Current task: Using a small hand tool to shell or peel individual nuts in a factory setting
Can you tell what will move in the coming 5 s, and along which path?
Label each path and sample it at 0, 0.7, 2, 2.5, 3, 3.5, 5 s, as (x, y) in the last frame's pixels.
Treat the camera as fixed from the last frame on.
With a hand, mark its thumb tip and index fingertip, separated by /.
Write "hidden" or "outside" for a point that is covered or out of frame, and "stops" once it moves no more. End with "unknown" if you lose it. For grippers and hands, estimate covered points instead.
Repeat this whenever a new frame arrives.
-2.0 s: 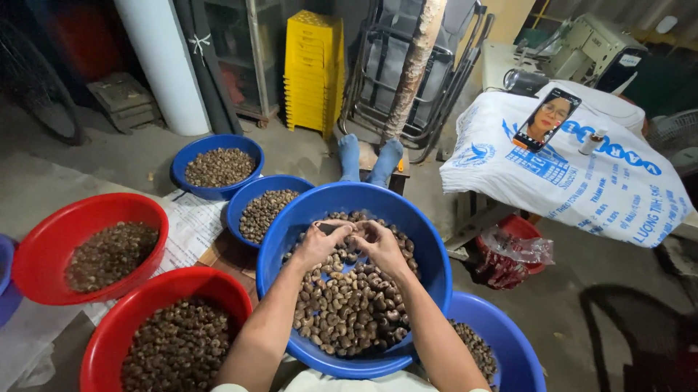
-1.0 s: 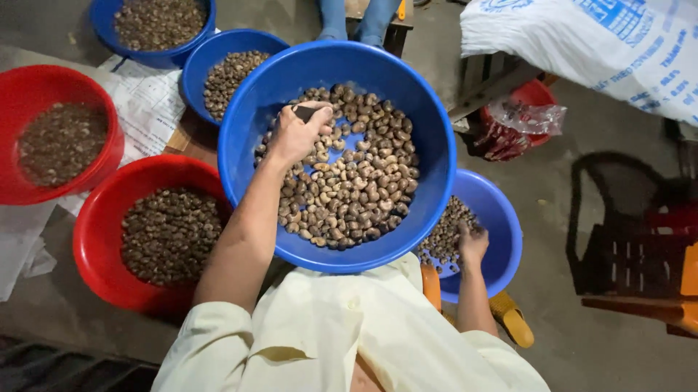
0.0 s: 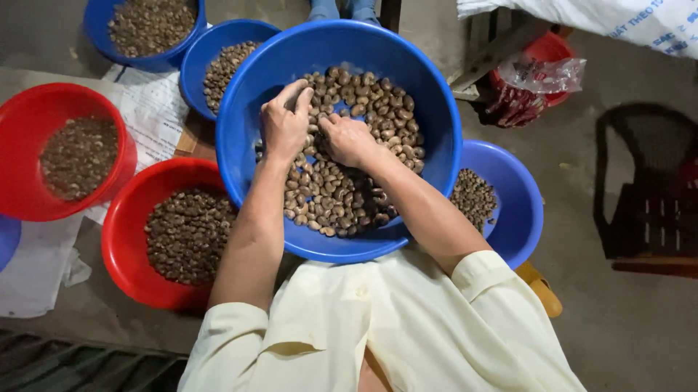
left hand: (308, 93)/(306, 83) (314, 94)/(317, 84) (315, 92)/(318, 82) (317, 92)/(321, 81) (314, 90)/(318, 78) (314, 88)/(319, 76) (304, 82)/(307, 69)
right hand: (331, 140)/(327, 126) (330, 92)/(318, 87) (327, 96)/(324, 80) (339, 81)/(325, 80) (335, 85)/(320, 78) (331, 93)/(327, 74) (491, 179)/(486, 181)

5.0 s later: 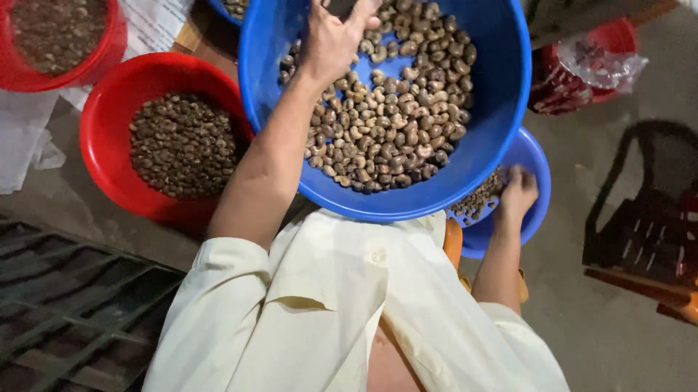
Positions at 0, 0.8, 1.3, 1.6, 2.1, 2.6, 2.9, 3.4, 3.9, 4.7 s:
small dark metal peeling knife: (340, 7) (339, 9) (346, 12) (353, 14) (344, 10) (339, 5) (343, 7) (346, 4) (340, 4) (334, 7)
brown cashew nut: hidden hidden (387, 26) (401, 1) (393, 8) (391, 4) (393, 7) (399, 3) (402, 2) hidden
left hand: outside outside (375, 1)/outside (391, 9)/outside (383, 6)/outside (384, 2)/outside (387, 5)/outside (389, 1)/outside (387, 0)/outside (370, 0)/outside
right hand: (520, 165)/(513, 166) (356, 72)/(351, 59) (397, 27)/(393, 16) (414, 12)/outside (396, 17)/(401, 7) (392, 20)/(396, 1) (392, 19)/outside (410, 6)/(395, 15) (417, 4)/(397, 8) (517, 168)/(506, 170)

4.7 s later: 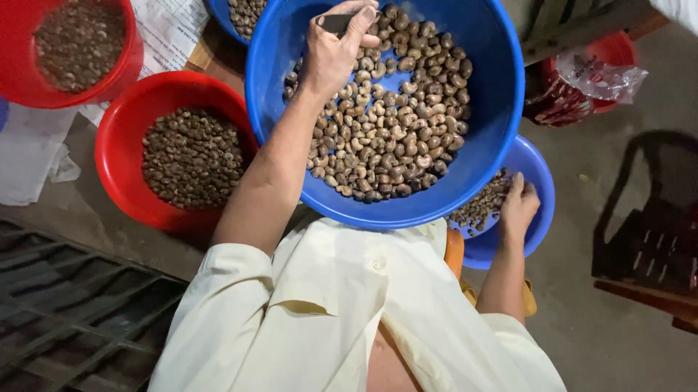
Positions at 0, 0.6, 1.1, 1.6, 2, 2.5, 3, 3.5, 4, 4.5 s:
small dark metal peeling knife: (337, 22) (327, 19) (344, 27) (351, 30) (354, 33) (349, 32) (350, 30) (344, 28) (337, 22) (327, 20)
left hand: (370, 15)/(375, 5) outside (373, 12)/outside (388, 25)/(398, 19) (389, 30)/(397, 19) (386, 30)/(393, 19) (389, 28)/(395, 15) (383, 21)/(387, 8) (368, 16)/(376, 11) (352, 3)/outside
right hand: (522, 173)/(511, 176) (355, 76)/(352, 62) (383, 87)/(371, 75) (406, 39)/(396, 19) (396, 43)/(397, 19) (390, 48)/(396, 23) (404, 34)/(393, 25) (452, 22)/(432, 21) (532, 154)/(536, 150) (365, 94)/(358, 83)

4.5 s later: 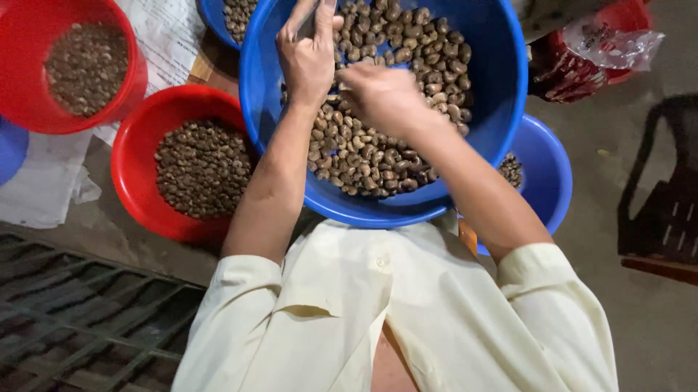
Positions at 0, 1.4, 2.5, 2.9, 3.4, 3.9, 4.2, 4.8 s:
small dark metal peeling knife: (309, 24) (323, 27) (326, 30) (324, 28) (321, 29) (323, 28) (321, 24) (334, 36)
brown cashew nut: hidden (378, 20) (371, 30) (376, 18) (453, 5) hidden hidden hidden
left hand: (331, 5)/outside (366, 21)/(375, 8) (364, 27)/(367, 11) (363, 21)/(368, 6) (359, 20)/(362, 6) (358, 22)/(361, 16) (355, 15)/outside (361, 27)/(364, 10)
right hand: (357, 93)/(348, 83) (379, 32)/outside (365, 44)/(378, 12) (378, 29)/(376, 3) (449, 13)/outside (536, 143)/(549, 134) (487, 66)/(481, 34) (369, 56)/(371, 48)

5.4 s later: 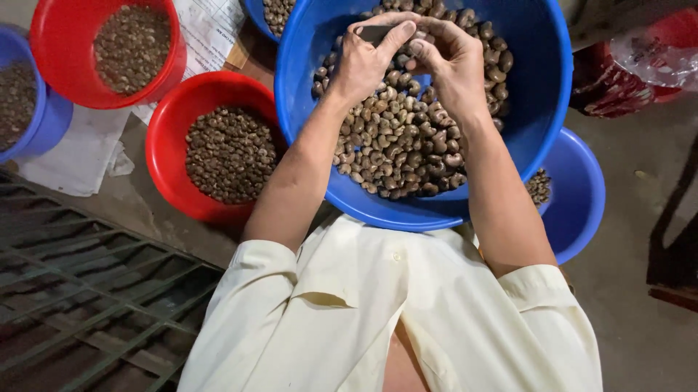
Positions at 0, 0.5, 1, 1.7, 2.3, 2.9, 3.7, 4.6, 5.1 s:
brown cashew nut: (418, 38) (417, 31) (418, 25) (468, 20) hidden hidden hidden hidden hidden
left hand: (411, 29)/(417, 17) (407, 28)/(414, 17) (409, 24)/(412, 11) (404, 22)/(409, 11) (403, 32)/(404, 17) (398, 33)/(399, 20) (413, 37)/(419, 27) (406, 29)/(412, 17) (407, 31)/(413, 21)
right hand: (412, 43)/(413, 23) (416, 43)/(420, 23) (417, 40)/(418, 29) (480, 28)/(475, 15) (576, 167)/(576, 165) (409, 85)/(404, 73) (419, 41)/(421, 35) (419, 43)/(418, 24) (415, 47)/(421, 25)

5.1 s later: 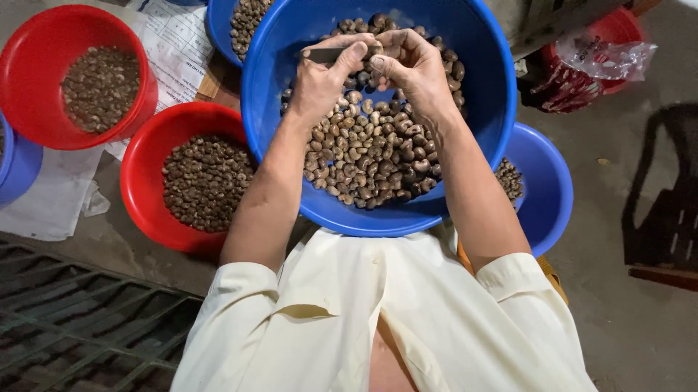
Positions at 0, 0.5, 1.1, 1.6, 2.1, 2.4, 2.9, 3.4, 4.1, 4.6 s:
small dark metal peeling knife: (326, 54) (330, 57) (338, 65) (334, 58) (335, 55) (332, 56) (345, 61) (338, 56) stops
brown cashew nut: (374, 51) (375, 60) (379, 63) (566, 95) hidden hidden hidden hidden hidden hidden
left hand: (362, 48)/(368, 38) (366, 51)/(373, 43) (371, 60)/(377, 49) (364, 52)/(367, 42) (362, 49)/(364, 38) (359, 46)/(358, 35) (363, 50)/(363, 38) (369, 49)/(375, 38) stops
right hand: (374, 62)/(377, 41) (372, 64)/(379, 40) (376, 72)/(381, 50) (544, 97)/(570, 86) (538, 153)/(553, 146) (466, 59)/(469, 27) (380, 91)/(381, 72) (386, 47)/(380, 41) (375, 59)/(376, 36) (375, 58)/(379, 38)

